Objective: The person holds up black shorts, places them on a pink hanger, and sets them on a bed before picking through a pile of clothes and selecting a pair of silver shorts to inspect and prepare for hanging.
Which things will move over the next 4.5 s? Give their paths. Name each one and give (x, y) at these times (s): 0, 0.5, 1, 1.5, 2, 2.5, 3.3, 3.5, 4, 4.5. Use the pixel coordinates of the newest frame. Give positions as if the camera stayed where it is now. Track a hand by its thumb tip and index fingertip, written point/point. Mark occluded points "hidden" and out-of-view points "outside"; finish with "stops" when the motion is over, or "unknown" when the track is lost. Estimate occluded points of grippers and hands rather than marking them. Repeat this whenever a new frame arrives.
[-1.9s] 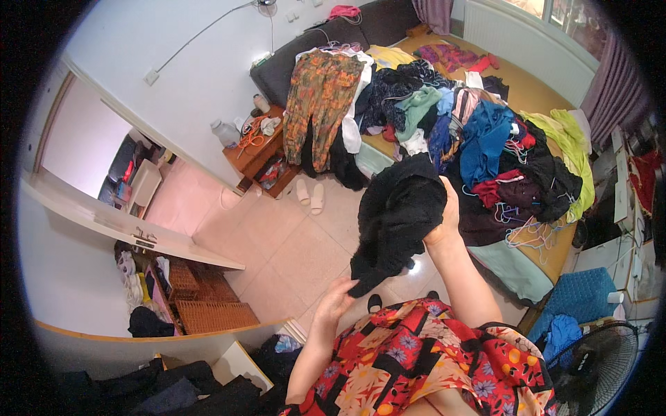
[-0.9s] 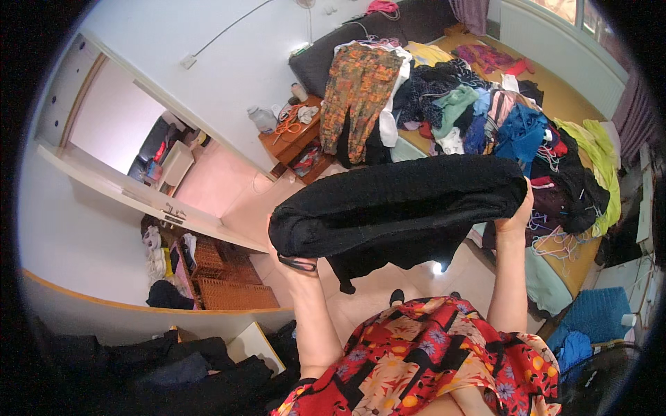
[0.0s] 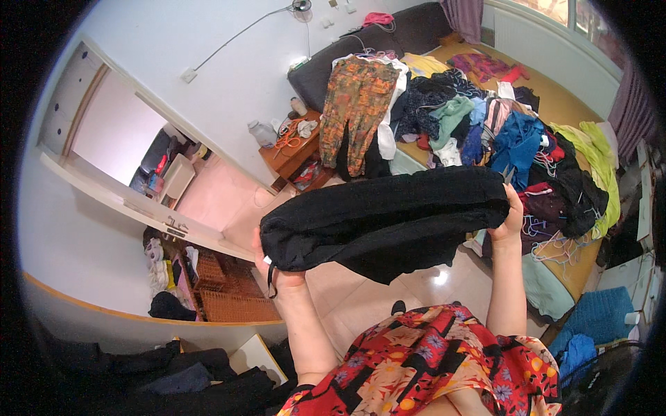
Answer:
black shorts: (385, 220) (387, 224) (390, 227) (391, 219) (383, 214) (356, 189) (309, 178) (316, 170) (293, 141) (275, 147)
small scissors with yellow ribbon: (508, 176) (509, 178) (510, 179) (497, 172) (493, 158) (455, 79) (356, 21) (341, 11) outside (374, 4)
left hand: (254, 232)/(273, 215) (256, 236)/(269, 222) (273, 236)/(290, 218) (298, 222)/(305, 202) (290, 204)/(283, 202) (235, 179)/(250, 171) (158, 150)/(166, 136) (186, 154)/(191, 141) (140, 171)/(140, 169) (131, 158)/(141, 149)
right hand: (505, 185)/(495, 176) (518, 179)/(507, 173) (508, 181)/(497, 175) (491, 174)/(480, 168) (479, 164)/(477, 158) (460, 93)/(461, 90) (354, 41)/(358, 43) (353, 39)/(346, 28) (388, 6)/(379, 2) (386, 10)/(384, 10)

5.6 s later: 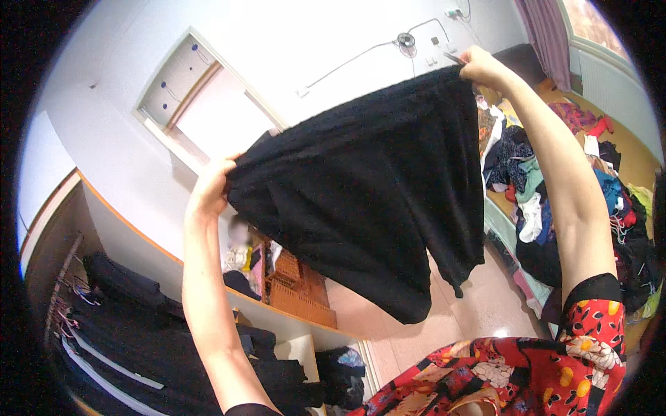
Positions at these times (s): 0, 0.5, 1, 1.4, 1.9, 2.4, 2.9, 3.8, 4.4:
black shorts: (369, 187) (373, 200) (368, 225) (375, 230) (419, 231) (435, 219) (407, 193) (363, 206) (364, 195)
small scissors with yellow ribbon: (455, 58) (455, 88) (451, 103) (465, 111) (412, 106) (442, 99) (474, 94) (460, 81) (439, 67)
left hand: (235, 165)/(248, 151) (242, 187)/(262, 152) (247, 205)/(251, 195) (240, 229)/(240, 213) (345, 195)/(341, 144) (377, 141)/(375, 118) (302, 147)/(296, 143) (226, 173)/(228, 175) (231, 171)/(230, 176)
right hand: (463, 73)/(463, 71) (463, 97)/(465, 101) (461, 117)/(461, 119) (478, 129)/(479, 131) (431, 133)/(419, 130) (393, 152)/(406, 136) (461, 120)/(460, 109) (452, 104)/(460, 99) (443, 92)/(446, 88)

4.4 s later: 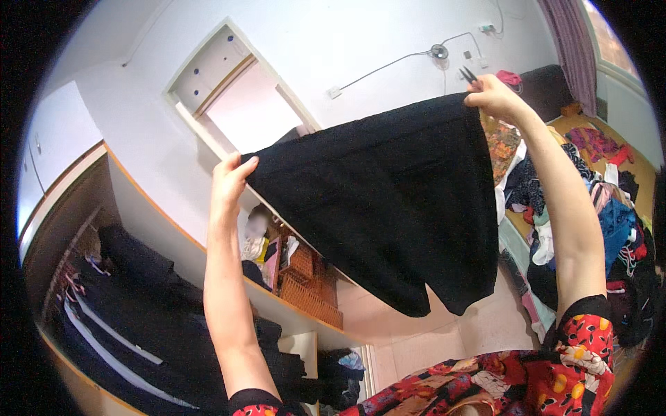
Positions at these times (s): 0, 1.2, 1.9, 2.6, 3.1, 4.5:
black shorts: (385, 198) (418, 181) (431, 235) (488, 282) (546, 299) (626, 238)
small scissors with yellow ribbon: (469, 78) hidden (348, 272) (541, 249) (589, 296) hidden
left hand: (255, 160)/(253, 165) (308, 127)/(308, 127) (405, 150)/(402, 149) (529, 235)/(532, 234) (583, 255)/(585, 258) (635, 213)/(646, 213)
right hand: (470, 104)/(474, 100) (470, 78)/(472, 78) (364, 272)/(365, 261) (523, 259)/(543, 238) (573, 298)/(590, 279) unknown

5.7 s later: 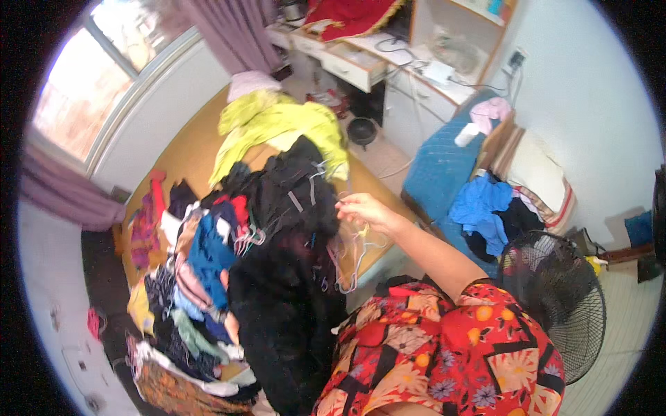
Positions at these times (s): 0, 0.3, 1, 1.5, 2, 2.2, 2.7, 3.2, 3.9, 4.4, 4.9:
pink hanger: hidden hidden hidden hidden (358, 264) (358, 264) (353, 257) (361, 255) (354, 238) (332, 238) (257, 305)
small scissors with yellow ribbon: (343, 209) (448, 168) (463, 167) (450, 165) (462, 163) stops
right hand: (345, 207)/(341, 208) (442, 169)/(442, 164) (460, 172)/(455, 154) (450, 160)/(454, 158) (370, 258)/(369, 256) (362, 262)/(360, 259) (358, 253)/(360, 251) (362, 249)/(367, 246) (356, 224)/(353, 228) (343, 230)/(338, 234) (257, 301)/(241, 293)

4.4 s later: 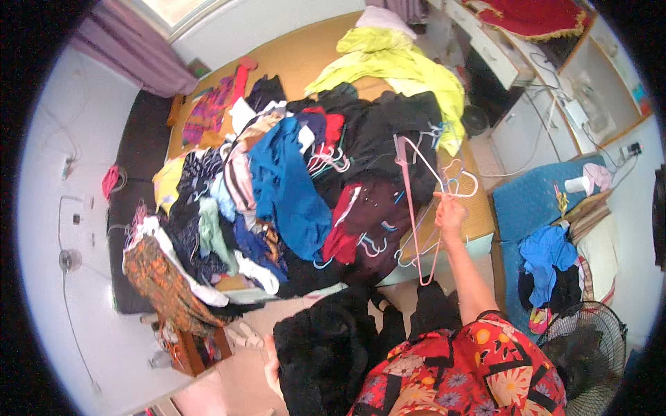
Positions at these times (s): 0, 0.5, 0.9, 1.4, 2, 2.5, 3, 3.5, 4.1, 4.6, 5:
black shorts: hidden (262, 393) (218, 410) outside outside outside outside outside outside (158, 415) (151, 404)
pink hanger: (427, 198) (364, 225) (328, 352) (279, 399) (162, 407) (146, 395) outside outside (135, 415) (106, 386) (108, 387)
right hand: (446, 195)/(438, 197) (401, 217)/(368, 198) (342, 381)/(311, 359) outside outside (242, 365)/(237, 358) (184, 415)/(178, 405) outside/(145, 407) (129, 412)/(130, 399) (98, 362)/(99, 353) (110, 348)/(112, 343)

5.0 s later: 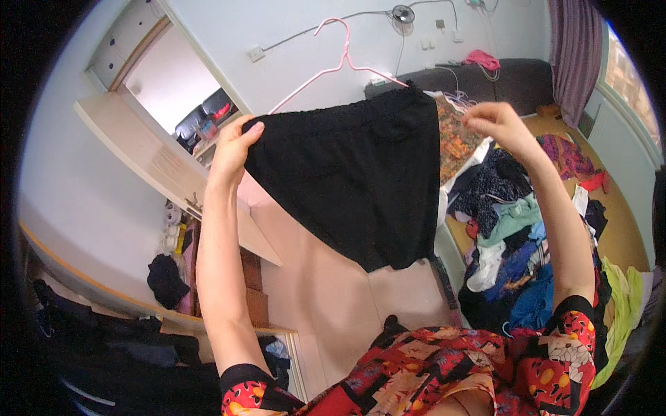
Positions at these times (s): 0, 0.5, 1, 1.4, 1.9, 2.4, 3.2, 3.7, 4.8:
black shorts: (354, 172) (317, 152) (325, 152) (318, 144) (328, 139) (370, 117) (406, 132) (408, 108) (444, 129)
pink hanger: (341, 83) (314, 79) (311, 98) (308, 89) (331, 73) (364, 62) (354, 111) (412, 77) (464, 107)
left hand: (263, 124)/(269, 121) (265, 137)/(268, 130) (310, 162)/(303, 139) (265, 105)/(256, 86) (263, 101)/(263, 97) (301, 88)/(302, 82) (293, 94)/(293, 84) (363, 64)/(364, 59) (436, 90)/(436, 88)
right hand: (470, 124)/(466, 124) (327, 143)/(328, 128) (352, 140)/(340, 137) (378, 103)/(368, 99) (400, 83)/(391, 80) (425, 68)/(421, 64) (421, 144)/(411, 117) (448, 109)/(452, 106) (483, 128)/(487, 127)

